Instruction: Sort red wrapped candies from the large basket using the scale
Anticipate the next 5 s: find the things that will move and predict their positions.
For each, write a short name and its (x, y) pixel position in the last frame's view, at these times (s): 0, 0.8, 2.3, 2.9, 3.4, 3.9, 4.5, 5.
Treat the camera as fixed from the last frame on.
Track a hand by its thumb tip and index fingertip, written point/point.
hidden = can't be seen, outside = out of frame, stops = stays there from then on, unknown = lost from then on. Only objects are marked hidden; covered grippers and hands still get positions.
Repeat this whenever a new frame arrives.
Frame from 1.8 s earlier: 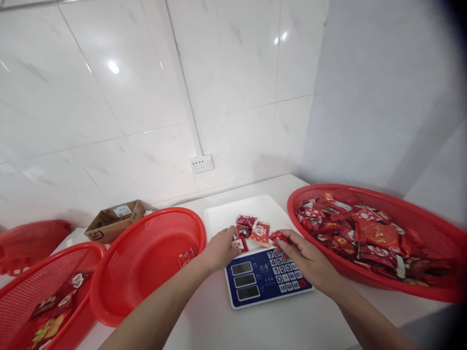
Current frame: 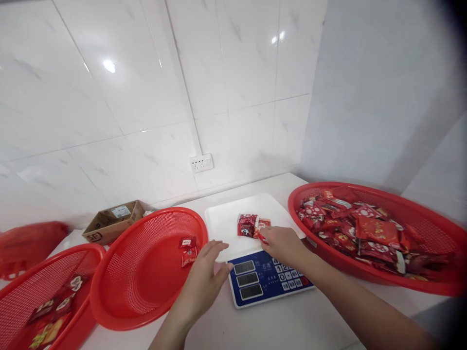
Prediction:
orange-red candy with cream ends: (263, 227) (166, 260) stops
pair of dark red patterned candies: (247, 225) (245, 227) (254, 245) (213, 260) (182, 272) stops
small bright red candy with white lettering: hidden hidden hidden (266, 256) (259, 251) (251, 250) (244, 246) (250, 251)
left hand: (229, 263)/(230, 246) (201, 251)/(203, 238) (258, 241)/(249, 232) (217, 251)/(206, 236) (264, 252)/(259, 255) (245, 246)/(245, 240) (243, 249)/(243, 243) (243, 250)/(251, 246)
right hand: (263, 238)/(263, 239) (246, 235)/(237, 225) (256, 229)/(254, 217) (259, 261)/(249, 236) (264, 252)/(261, 254) (256, 244)/(260, 255) (249, 243)/(251, 245) (245, 258)/(250, 261)

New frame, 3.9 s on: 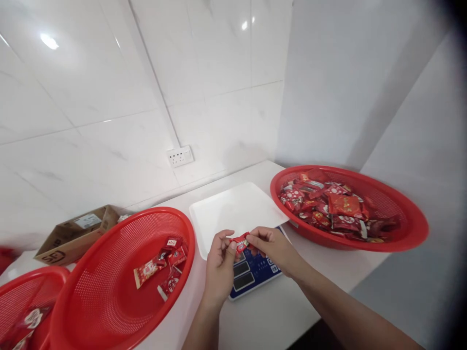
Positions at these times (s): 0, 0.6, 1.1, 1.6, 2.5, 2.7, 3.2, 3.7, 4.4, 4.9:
small bright red candy with white lettering: (240, 243) (233, 240) (240, 243) (239, 250) (236, 227) stops
dark red candy with white heart: hidden hidden hidden hidden hidden hidden hidden hidden (245, 240) (245, 253)
left hand: (234, 240)/(233, 234) (233, 245)/(231, 238) (232, 245)/(240, 239) (228, 245)/(226, 236) (211, 241)/(209, 237) (215, 245)/(211, 240) (219, 244)/(215, 241) (225, 246)/(221, 242) (241, 249)/(240, 235) (227, 254)/(232, 239)
right hand: (244, 236)/(249, 247) (238, 237)/(239, 238) (235, 253)/(240, 255) (237, 241)/(245, 250) (247, 214)/(244, 214) (279, 199)/(275, 191) (310, 215)/(303, 211) (309, 205)/(302, 205) (251, 236)/(257, 251) (248, 253)/(242, 235)

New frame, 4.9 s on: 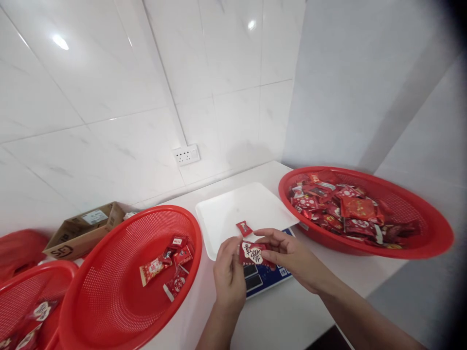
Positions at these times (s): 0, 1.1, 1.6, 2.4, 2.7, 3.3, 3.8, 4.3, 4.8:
dark red candy with white heart: (254, 254) (253, 210) stops
red and black candy: hidden (343, 206) (291, 232) (221, 231) stops
white candy with red fruit print: hidden hidden hidden hidden (306, 186) (291, 197) (251, 246) (248, 251) (247, 256)
left hand: (236, 254)/(242, 239) (223, 239)/(210, 227) (248, 250)/(250, 245) (225, 236)/(209, 226) (235, 241)/(227, 233) (249, 249)/(247, 245) (237, 245)/(245, 253) (236, 244)/(241, 252) (240, 245)/(241, 256)
right hand: (260, 254)/(252, 235) (345, 205)/(331, 200) (297, 237)/(283, 226) (303, 214)/(292, 203) (306, 190)/(301, 186) (290, 197)/(281, 193) (257, 248)/(258, 243) (254, 251)/(255, 254) (252, 256)/(247, 252)

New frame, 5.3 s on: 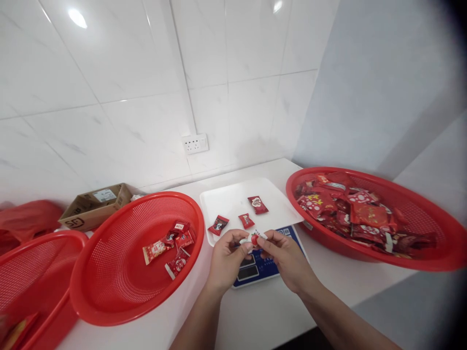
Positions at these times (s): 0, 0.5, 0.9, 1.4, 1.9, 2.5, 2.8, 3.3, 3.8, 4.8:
left hand: (254, 242)/(249, 237) (234, 232)/(229, 224) (233, 230)/(228, 225) (238, 231)/(231, 224) (237, 230)/(232, 223) (235, 231)/(231, 224) (236, 230)/(230, 223) (236, 230)/(230, 223) (235, 230)/(231, 224) (246, 239)/(237, 224)
right hand: (256, 238)/(259, 244) (253, 248)/(253, 252) (253, 240)/(250, 246) (253, 235)/(249, 241) (254, 235)/(252, 242) (254, 235)/(254, 244) (254, 236)/(254, 245) (254, 237)/(254, 244) (254, 237)/(254, 245) (258, 236)/(252, 241)

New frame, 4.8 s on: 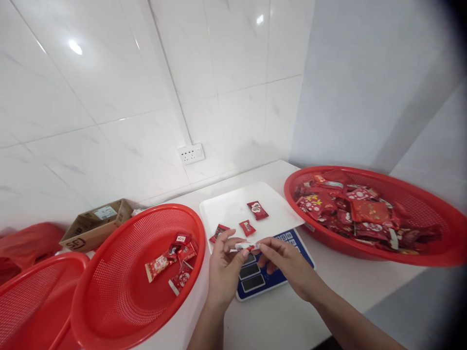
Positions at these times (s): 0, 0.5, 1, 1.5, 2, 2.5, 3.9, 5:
white candy with red fruit print: (247, 247) (251, 246) (253, 251) (261, 228) stops
red candy with cream and gold print: hidden hidden hidden hidden hidden hidden (305, 185) (259, 252)
left hand: (247, 248)/(237, 233) (241, 246)/(239, 239) (250, 249)/(241, 242) (225, 240)/(221, 237) (229, 240)/(216, 232) (230, 240)/(216, 231) (237, 246)/(231, 241) (251, 248)/(254, 263)
right hand: (258, 244)/(253, 249) (258, 249)/(255, 242) (255, 255)/(252, 252) (280, 226)/(268, 214) (329, 222)/(309, 201) (366, 218)/(336, 213) (306, 189)/(304, 187) (265, 248)/(270, 257)

